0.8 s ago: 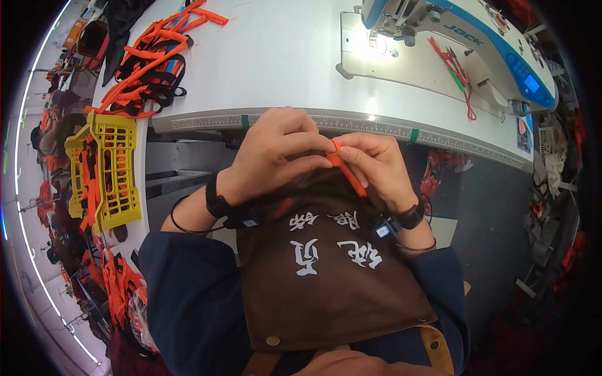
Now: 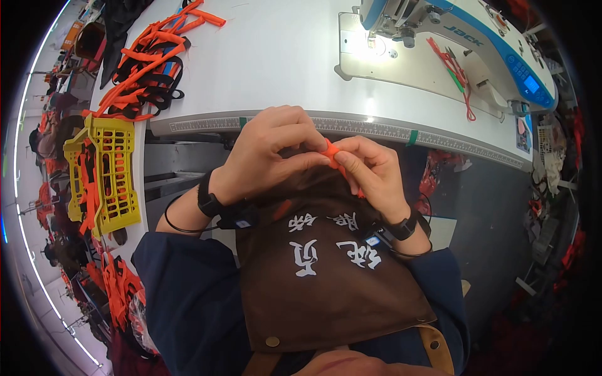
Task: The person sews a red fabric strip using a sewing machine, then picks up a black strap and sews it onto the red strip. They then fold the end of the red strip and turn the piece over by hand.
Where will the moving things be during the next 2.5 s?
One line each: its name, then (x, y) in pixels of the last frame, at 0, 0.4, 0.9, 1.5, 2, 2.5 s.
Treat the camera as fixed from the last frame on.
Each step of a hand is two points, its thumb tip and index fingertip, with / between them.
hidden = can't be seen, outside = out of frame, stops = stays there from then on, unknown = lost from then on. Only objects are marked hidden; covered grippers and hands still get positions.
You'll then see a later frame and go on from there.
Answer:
red fabric strip: (337, 159) (331, 150) (334, 156) (323, 160) (321, 167) (326, 153)
left hand: (321, 157)/(318, 147) (323, 160)/(320, 147) (317, 157)/(312, 149) (309, 152)/(315, 140) (310, 159)/(310, 150) (320, 165)/(315, 147)
right hand: (338, 152)/(328, 150) (333, 155)/(326, 145) (338, 153)/(328, 144) (333, 159)/(321, 154) (327, 165)/(317, 160) (333, 157)/(329, 140)

